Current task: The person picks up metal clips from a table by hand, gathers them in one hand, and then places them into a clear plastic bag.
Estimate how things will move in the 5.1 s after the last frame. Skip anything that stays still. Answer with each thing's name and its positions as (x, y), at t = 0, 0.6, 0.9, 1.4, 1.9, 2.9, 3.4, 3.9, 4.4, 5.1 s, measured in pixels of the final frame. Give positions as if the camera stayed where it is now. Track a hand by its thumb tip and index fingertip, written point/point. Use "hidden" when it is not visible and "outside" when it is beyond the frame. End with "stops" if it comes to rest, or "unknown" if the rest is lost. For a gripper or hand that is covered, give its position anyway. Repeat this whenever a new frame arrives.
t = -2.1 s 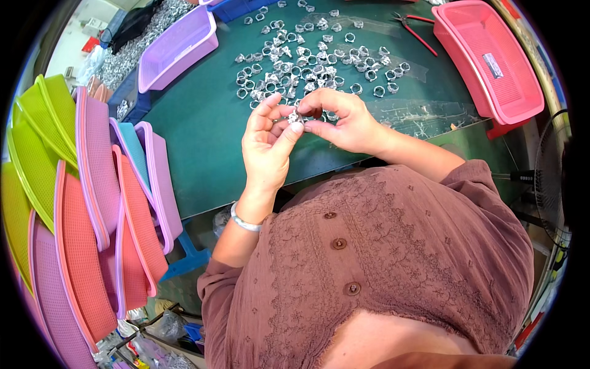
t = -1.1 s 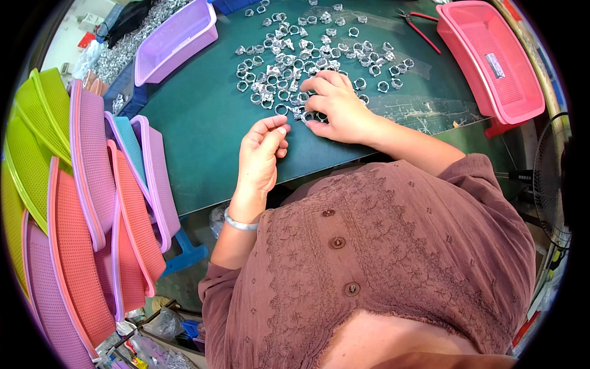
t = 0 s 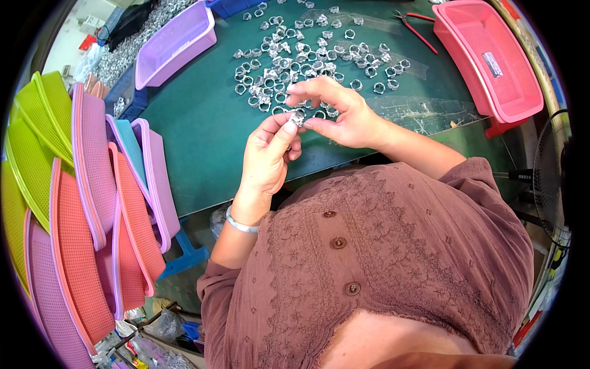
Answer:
bunch of silver metal ring clips: hidden (263, 147) (271, 155) (279, 148) (274, 134) (271, 146) (275, 138) (271, 140) (272, 143) (272, 146)
silver metal ring clip: hidden hidden hidden hidden hidden (299, 115) (293, 122) (291, 120) (292, 126) hidden
left hand: (290, 122)/(295, 117) (257, 135)/(263, 117) (273, 130)/(277, 125) (281, 121)/(283, 118) (292, 128)/(290, 118) (269, 130)/(275, 121) (296, 130)/(291, 124) (295, 134)/(286, 122) (290, 130)/(291, 124) (277, 139)/(273, 131)
right hand: (311, 122)/(293, 95) (307, 119)/(296, 105) (299, 121)/(292, 107) (301, 121)/(291, 106) (303, 125)/(286, 91) (308, 117)/(296, 107) (302, 122)/(296, 113) (304, 128)/(290, 113) (304, 130)/(285, 96) (308, 103)/(300, 93)

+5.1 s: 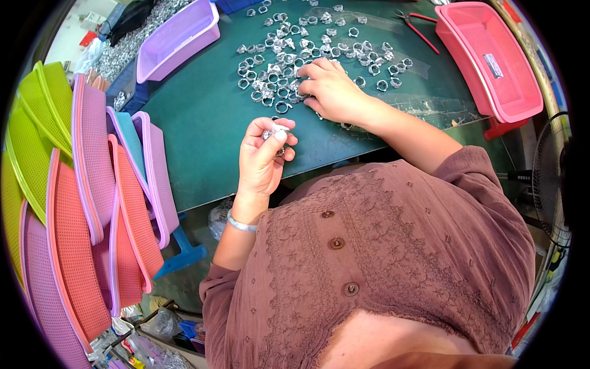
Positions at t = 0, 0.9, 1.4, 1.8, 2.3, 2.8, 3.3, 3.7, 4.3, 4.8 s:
bunch of silver metal ring clips: (276, 140) (295, 144) (298, 145) (286, 131) (269, 136) (267, 134) (286, 133) stops
silver metal ring clip: (302, 96) (294, 111) (294, 115) (293, 116) hidden hidden hidden hidden hidden hidden
left hand: (281, 133)/(276, 125) (292, 118)/(295, 111) (300, 120)/(299, 108) (303, 127)/(294, 103) (251, 126)/(268, 110) (253, 120)/(266, 106) (271, 111)/(286, 110) (280, 109)/(289, 106) stops
right hand: (311, 99)/(303, 89) (308, 118)/(288, 92) (311, 117)/(293, 103) (319, 96)/(305, 81) (307, 98)/(299, 93) (299, 99)/(297, 96) (300, 106)/(289, 92) (301, 109)/(289, 93) (301, 108)/(291, 96) (301, 106)/(294, 97)

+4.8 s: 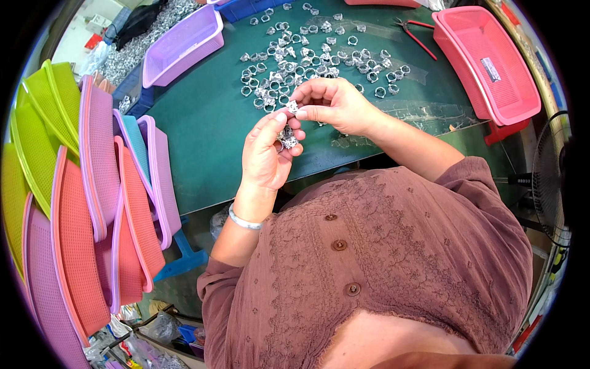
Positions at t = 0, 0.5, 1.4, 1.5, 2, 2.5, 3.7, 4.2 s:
bunch of silver metal ring clips: (287, 138) (292, 138) (295, 139) (294, 135) (291, 103) (322, 63) (331, 50) (328, 55)
silver metal ring clip: (292, 107) (298, 105) (298, 115) (295, 113) (295, 86) (324, 52) (332, 41) (329, 46)
left hand: (279, 115)/(289, 111) (293, 115)/(293, 108) (293, 117)/(296, 117) (291, 115)/(294, 116) (287, 87)/(289, 89) (318, 53)/(318, 53) (327, 43)/(329, 44) (324, 47)/(325, 48)
right hand: (301, 113)/(294, 104) (301, 112)/(298, 99) (307, 130)/(307, 112) (323, 124)/(314, 105) outside outside outside outside

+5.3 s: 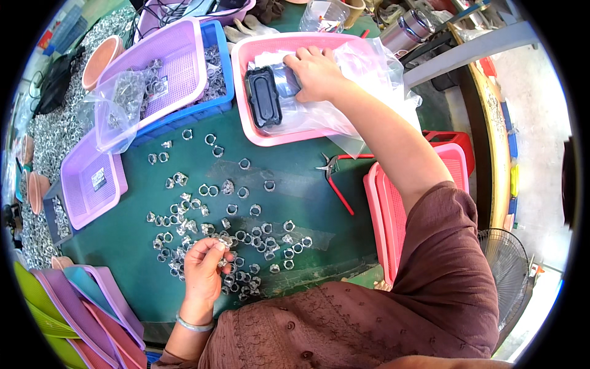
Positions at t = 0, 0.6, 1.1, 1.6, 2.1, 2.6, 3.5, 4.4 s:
bunch of silver metal ring clips: (222, 261) (219, 271) (162, 300) (186, 316) hidden hidden (183, 315) (180, 304)
silver metal ring clip: (224, 241) (220, 252) (155, 287) (182, 309) (207, 313) (201, 303) stops
silver metal ring clip: hidden hidden (193, 292) (193, 292) (193, 292) (193, 293) (184, 307) (177, 299)
clear plastic bags: (355, 92) (353, 92) (380, 112) stops
left hand: (219, 245)/(220, 246) (215, 256)/(217, 256) (151, 288)/(153, 286) (178, 309)/(180, 306) (206, 312)/(207, 310) (190, 294)/(189, 288) (178, 306)/(182, 305) (172, 293)/(177, 290)
right hand: (305, 93)/(289, 61) (304, 89)/(292, 52) (256, 148)/(249, 124) (214, 298)/(205, 289) (218, 289)/(211, 284) (205, 289)/(199, 286) (197, 232)/(201, 222) (182, 299)/(182, 295)

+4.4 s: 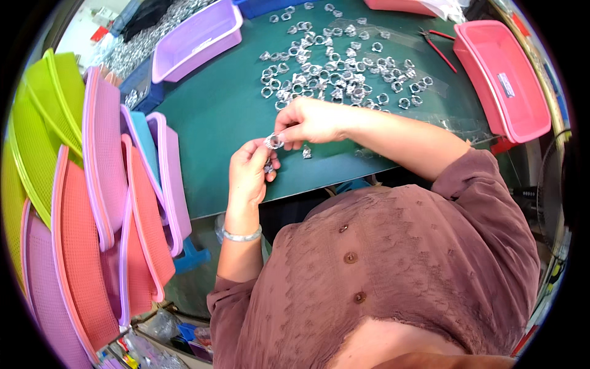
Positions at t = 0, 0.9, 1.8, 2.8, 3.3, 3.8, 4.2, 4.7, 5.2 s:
bunch of silver metal ring clips: (269, 166) (261, 164) (255, 161) (246, 172) (245, 172) (243, 174) stops
silver metal ring clip: (273, 142) (266, 151) (250, 147) (244, 158) (243, 160) (240, 161) stops
left hand: (266, 140)/(273, 142) (258, 157)/(263, 153) (244, 154)/(252, 149) (237, 164)/(246, 159) (237, 168)/(243, 159) (235, 168)/(241, 160) (232, 168)/(239, 162) stops
right hand: (280, 141)/(281, 142) (360, 98)/(346, 85) (365, 115)/(344, 96) (325, 123)/(295, 110) (352, 82)/(341, 74) (357, 102)/(336, 90) (310, 106)/(287, 81) (345, 108)/(329, 78) (381, 132)/(374, 99)

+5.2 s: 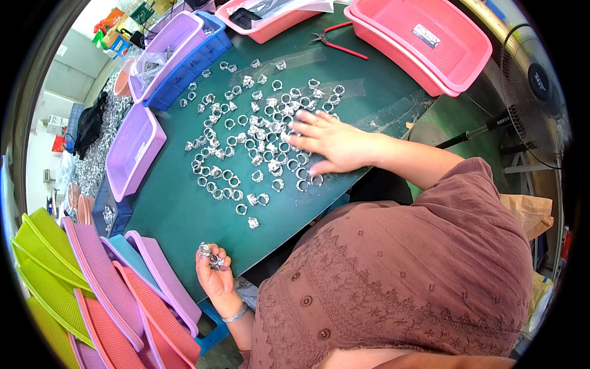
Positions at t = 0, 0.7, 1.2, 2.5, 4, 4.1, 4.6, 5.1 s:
bunch of silver metal ring clips: (213, 258) (214, 257) (216, 273) (232, 235) (242, 235) (243, 233) (228, 239) (212, 246)
silver metal ring clip: (205, 249) (205, 245) (208, 262) (228, 218) (235, 220) (238, 218) (220, 226) (201, 236)
silver metal ring clip: hidden (314, 85) (312, 84) (232, 166) (238, 213) (240, 212) hidden hidden
left hand: (203, 254)/(206, 247) (203, 251)/(208, 244) (208, 267)/(210, 262) (222, 226)/(227, 219) (232, 224)/(238, 213) (234, 223)/(239, 213) (219, 234)/(222, 225) (200, 246)/(203, 236)
right hand: (313, 168)/(292, 140) (322, 87)/(312, 76) (313, 85)/(306, 77) (231, 170)/(234, 160) (244, 221)/(238, 211) (246, 222)/(239, 213) (272, 175)/(249, 161) (291, 177)/(265, 159)

